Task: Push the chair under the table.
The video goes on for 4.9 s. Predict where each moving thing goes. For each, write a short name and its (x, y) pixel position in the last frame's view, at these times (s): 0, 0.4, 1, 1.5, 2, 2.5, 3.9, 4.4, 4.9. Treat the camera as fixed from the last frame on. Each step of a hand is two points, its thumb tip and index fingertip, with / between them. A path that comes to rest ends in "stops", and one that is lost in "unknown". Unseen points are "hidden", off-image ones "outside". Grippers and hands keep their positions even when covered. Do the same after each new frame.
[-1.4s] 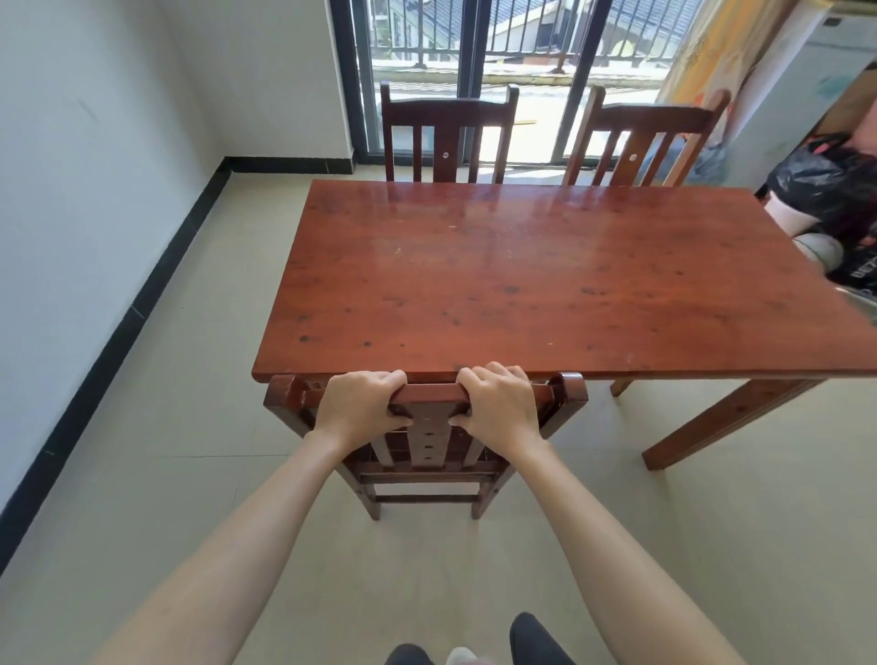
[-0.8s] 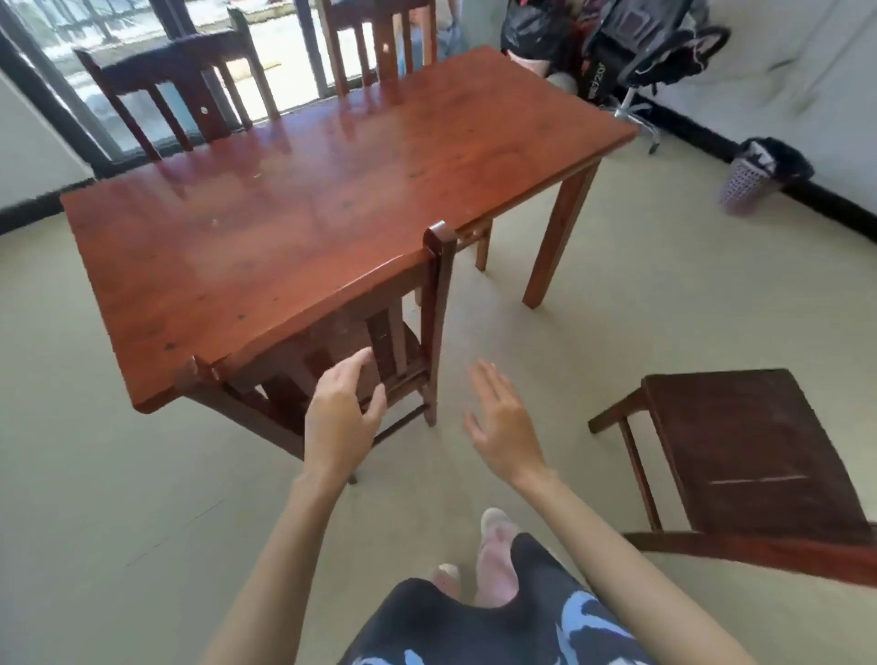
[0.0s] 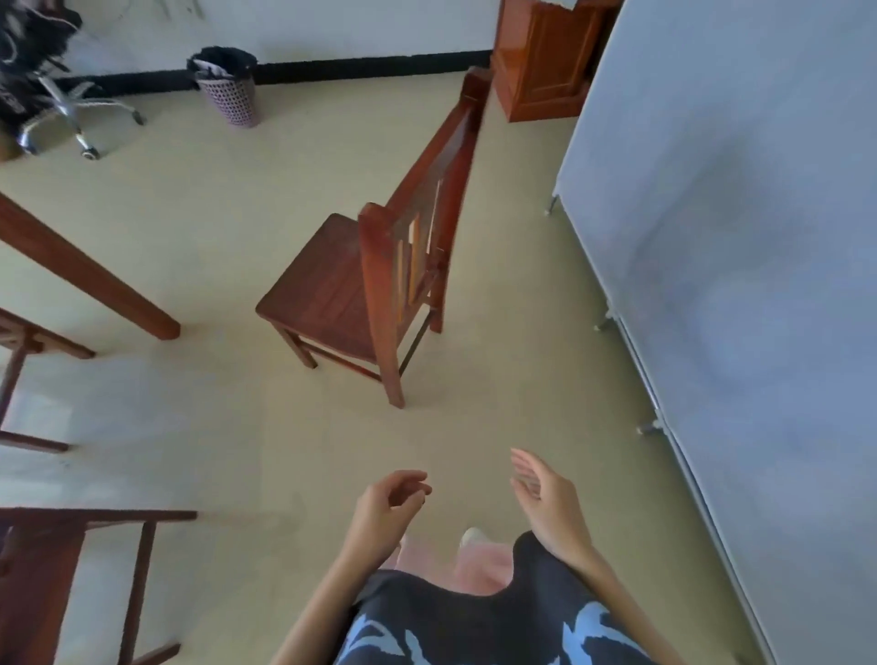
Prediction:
wooden slat-back chair: (381, 274) (381, 274) (381, 274) (370, 286) (370, 288) (338, 325) (209, 335) (165, 337) (117, 338)
left hand: (418, 498)/(430, 481) (504, 361)/(517, 343) (472, 160)/(479, 133) (424, 193)/(410, 187) (413, 196)/(407, 195) (400, 233)/(394, 225) (175, 216)/(153, 224) (94, 209)/(75, 217) (8, 222)/outside
right hand: (515, 484)/(510, 454) (562, 430)/(556, 411) (508, 137)/(490, 127) (450, 174)/(438, 157) (450, 185)/(442, 156) (417, 199)/(399, 169) (206, 204)/(174, 178) (134, 200)/(102, 171) (49, 209)/(21, 179)

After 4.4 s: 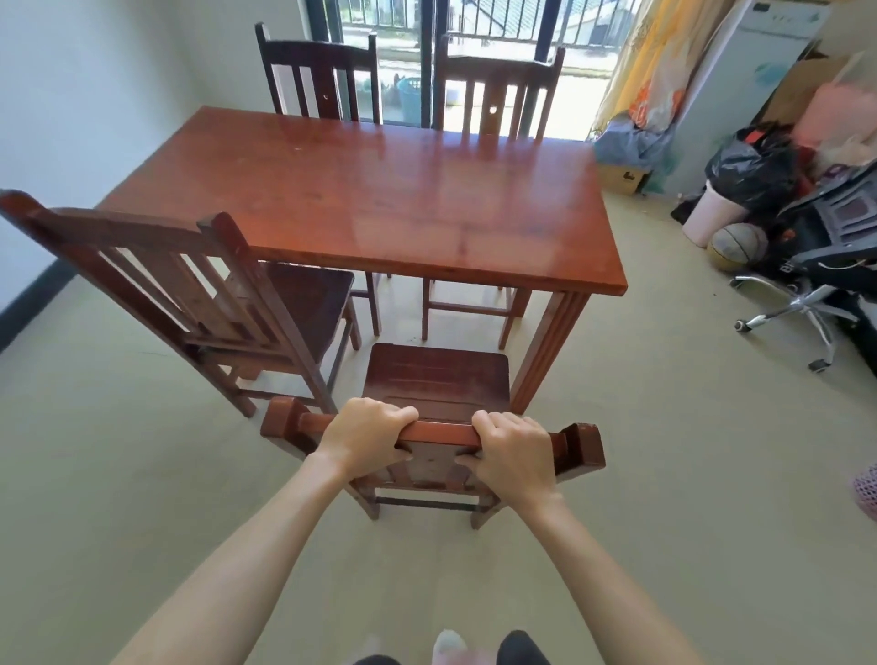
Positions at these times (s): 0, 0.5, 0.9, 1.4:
wooden slat-back chair: (436, 432) (443, 380) (448, 352) (465, 329)
left hand: (416, 440)/(406, 423) (423, 362)/(416, 347) (432, 314)/(425, 299) (459, 279)/(452, 265)
right hand: (458, 469)/(483, 442) (458, 384)/(481, 364) (466, 335)/(488, 314) (489, 298)/(508, 276)

